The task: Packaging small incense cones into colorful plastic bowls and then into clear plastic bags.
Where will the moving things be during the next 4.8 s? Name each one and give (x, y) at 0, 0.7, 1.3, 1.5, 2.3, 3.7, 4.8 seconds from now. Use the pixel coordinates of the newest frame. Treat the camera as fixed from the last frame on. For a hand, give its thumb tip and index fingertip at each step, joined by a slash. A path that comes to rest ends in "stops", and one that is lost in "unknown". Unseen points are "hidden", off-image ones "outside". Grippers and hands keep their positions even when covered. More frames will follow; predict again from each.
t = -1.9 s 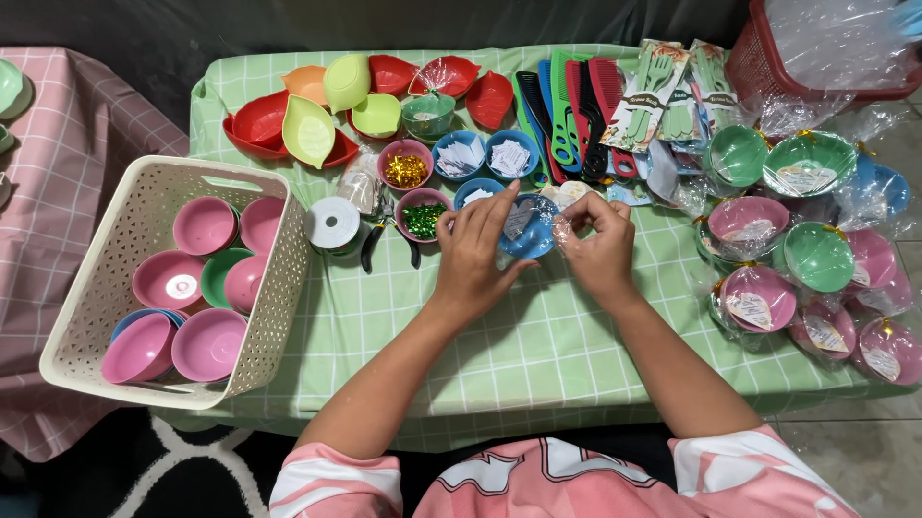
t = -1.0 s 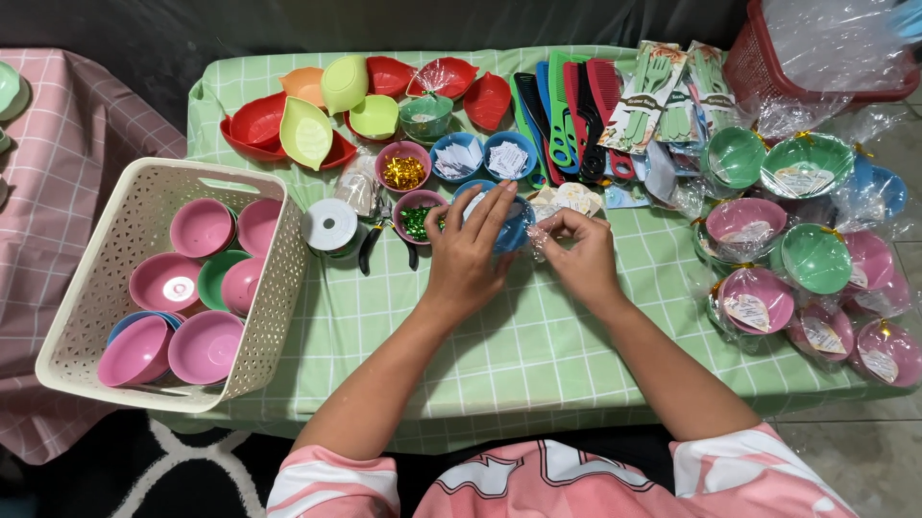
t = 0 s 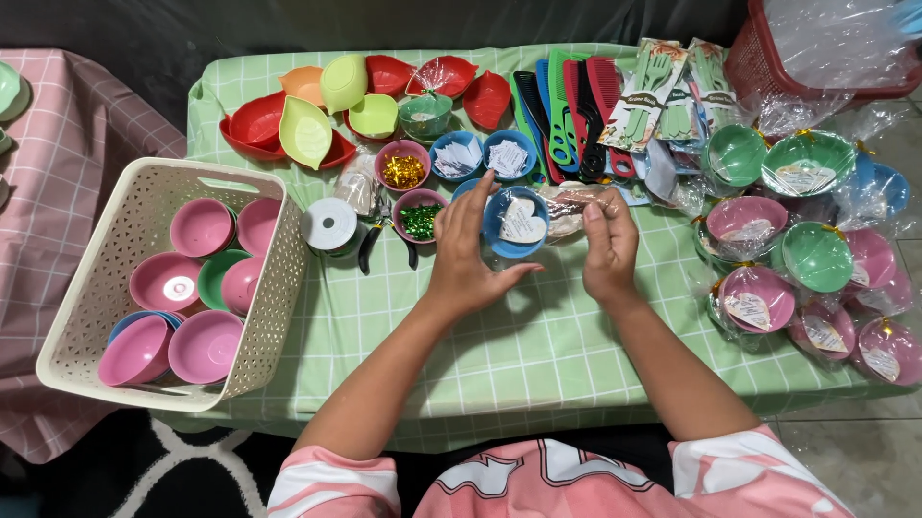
small blue plastic bowl with label: (514, 223) (506, 236) (507, 228) (504, 268) (503, 250) (501, 273) (517, 272)
clear plastic bag: (568, 206) (553, 210) (516, 211) (500, 244) (502, 235) (495, 257) (515, 256)
left hand: (543, 266)/(489, 174) (534, 259)/(504, 189) (543, 262)/(486, 178) (466, 210)/(464, 154) (506, 220)/(500, 208) (505, 225)/(461, 192) (509, 223)/(505, 223)
right hand: (596, 207)/(585, 222) (558, 212)/(588, 221) (533, 225)/(528, 197) (529, 260)/(511, 220) (520, 252)/(515, 208) (509, 246)/(494, 241) (535, 226)/(515, 237)

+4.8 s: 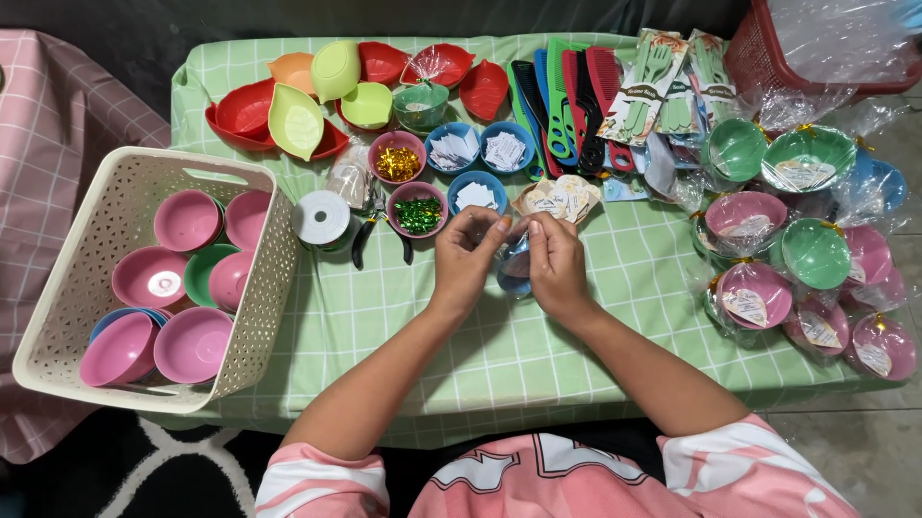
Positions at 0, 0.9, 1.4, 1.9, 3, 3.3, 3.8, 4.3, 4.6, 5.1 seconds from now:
small blue plastic bowl with label: (516, 268) (517, 282) (516, 261) (517, 274) (515, 280) (509, 276) (520, 267) (524, 258) (519, 264) (484, 238)
clear plastic bag: (514, 252) (513, 264) (515, 251) (513, 258) (510, 263) (505, 254) (521, 248) (529, 242) (523, 247) (479, 223)
left hand: (509, 217)/(505, 218) (506, 217)/(503, 217) (523, 229)/(512, 225) (508, 222)/(501, 215) (507, 225)/(506, 215) (519, 235)/(515, 215) (510, 224)/(492, 180) (528, 247)/(536, 221) (530, 248)/(531, 227) (476, 211)/(474, 210)
right hand: (535, 221)/(515, 232) (511, 241)/(512, 253) (531, 228)/(527, 244) (519, 233)/(521, 249) (507, 247)/(515, 254) (507, 249)/(511, 260) (533, 231)/(517, 242) (527, 229)/(508, 207) (520, 234)/(503, 215) (558, 210)/(540, 172)

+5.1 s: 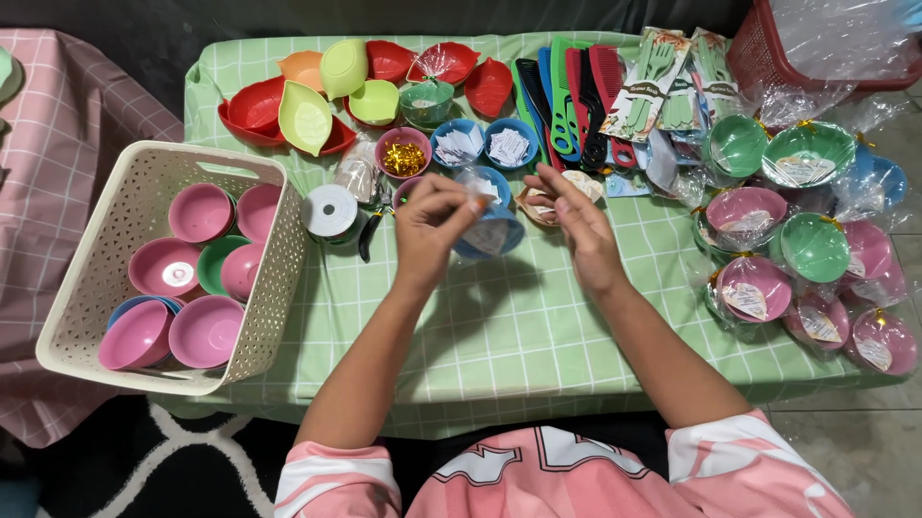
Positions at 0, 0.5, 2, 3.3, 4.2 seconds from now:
small blue plastic bowl with label: (487, 230) (390, 186) (373, 192) (461, 225) (523, 250)
clear plastic bag: (483, 216) (380, 170) (363, 178) (460, 215) (540, 245)
left hand: (479, 204)/(477, 203) (376, 147)/(375, 143) (352, 159)/(355, 169) (459, 201)/(456, 185) (536, 246)/(513, 162)
right hand: (560, 203)/(542, 167) (452, 203)/(449, 214) (441, 192)/(434, 188) (484, 208)/(470, 169) (528, 262)/(533, 232)

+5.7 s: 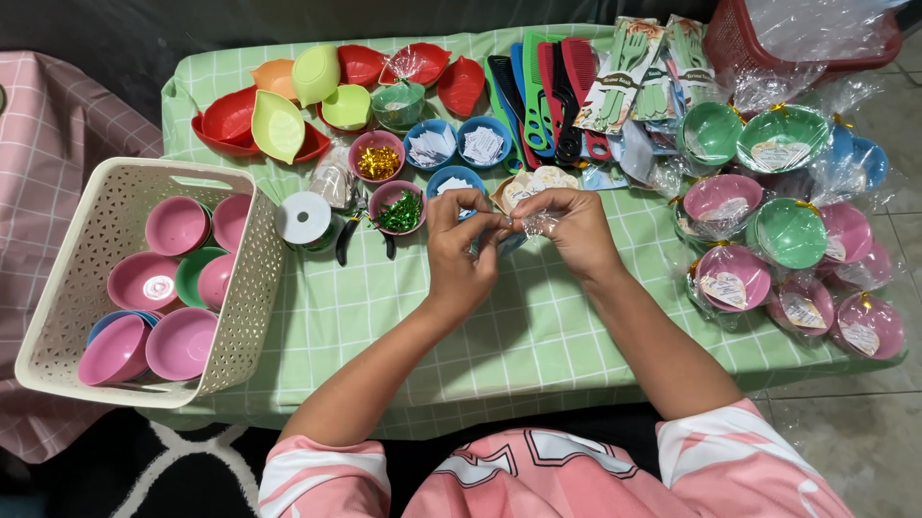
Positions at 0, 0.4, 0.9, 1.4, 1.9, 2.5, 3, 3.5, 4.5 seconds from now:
small blue plastic bowl with label: (504, 236) (512, 229) (511, 222) (516, 240) (519, 242) (523, 259) (507, 247) (486, 259) (496, 230)
clear plastic bag: (524, 227) (532, 216) (531, 215) (522, 227) (519, 231) (521, 244) (508, 230) (486, 245) (502, 223)
gold twist tie: (510, 220) (537, 214) (527, 212) (529, 217) (531, 222) (525, 229) hidden hidden (507, 209)
left hand: (505, 223)/(506, 229) (542, 251)/(535, 216) (516, 224)/(529, 200) (526, 230)/(526, 209) (527, 225)/(519, 225) (527, 229)/(518, 237) (497, 204)/(496, 190) (483, 198)/(483, 195) (498, 215)/(502, 201)
right hand: (513, 225)/(520, 215) (531, 205)/(531, 187) (526, 210)/(532, 190) (532, 184)/(532, 187) (524, 193)/(522, 189) (526, 195)/(525, 193) (498, 220)/(503, 209) (486, 237)/(490, 234) (507, 210)/(511, 198)

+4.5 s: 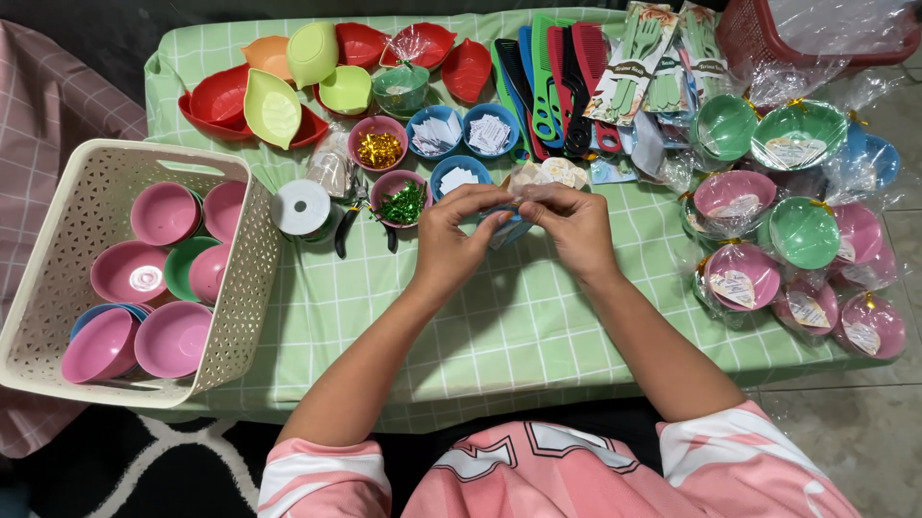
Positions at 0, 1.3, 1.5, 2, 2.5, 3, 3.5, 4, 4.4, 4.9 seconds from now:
small blue plastic bowl with label: (504, 224) (508, 234) (513, 239) (521, 244) (517, 242) (519, 231) (526, 234) (523, 244) stops
clear plastic bag: (510, 217) (527, 225) (530, 227) (530, 234) (525, 234) (530, 221) (535, 225) (528, 232) stops
gold twist tie: (516, 203) (520, 209) (523, 214) (518, 215) (509, 218) (515, 216) (522, 215) (518, 229) (518, 225) hidden
left hand: (507, 209)/(513, 196) (508, 214)/(519, 211) (515, 220)/(523, 213) (514, 214)/(518, 205) (503, 215)/(509, 209) (507, 212)/(516, 212) (512, 211)/(521, 209) (522, 236)/(515, 216) (518, 225)/(516, 218) (523, 224)/(523, 215)
right hand: (515, 204)/(519, 192) (521, 220)/(529, 212) (522, 219)/(530, 211) (524, 215)/(526, 214) (511, 218)/(514, 216) (516, 202)/(518, 198) (523, 202)/(527, 202) (512, 219)/(516, 208) (525, 201)/(521, 176) (522, 207)/(535, 205)

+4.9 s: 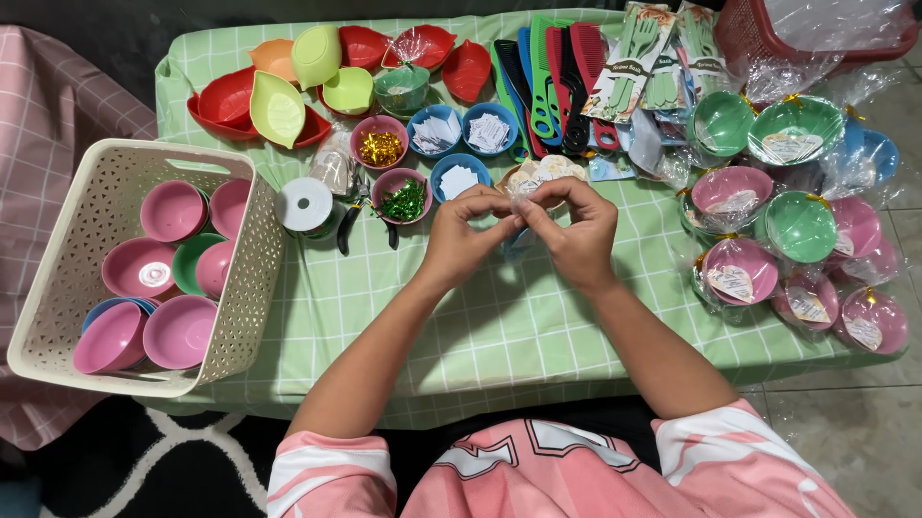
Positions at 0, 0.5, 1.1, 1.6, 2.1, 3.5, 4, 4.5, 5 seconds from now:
small blue plastic bowl with label: (519, 235) (520, 227) (524, 232) (525, 230) (523, 236) (505, 246) (503, 248) (507, 222) (505, 227)
clear plastic bag: (519, 226) (523, 217) (520, 218) (520, 217) (518, 222) (501, 232) (499, 233) (514, 209) (511, 216)
gold twist tie: hidden hidden hidden hidden (500, 212) (498, 217) (496, 219) (521, 206) (525, 221)
left hand: (521, 219)/(521, 210) (531, 220)/(529, 221) (504, 197)/(507, 192) (511, 204)/(506, 188) (492, 203)/(500, 193) (499, 209)/(484, 176) (476, 185)/(472, 176) (517, 204)/(512, 192) (526, 219)/(520, 213)
right hand: (519, 201)/(532, 199) (536, 193)/(550, 193) (508, 219)/(512, 196) (508, 221)/(507, 207) (509, 218)/(510, 214) (501, 220)/(502, 222) (501, 220)/(499, 220) (538, 189)/(515, 182) (522, 193)/(524, 184)

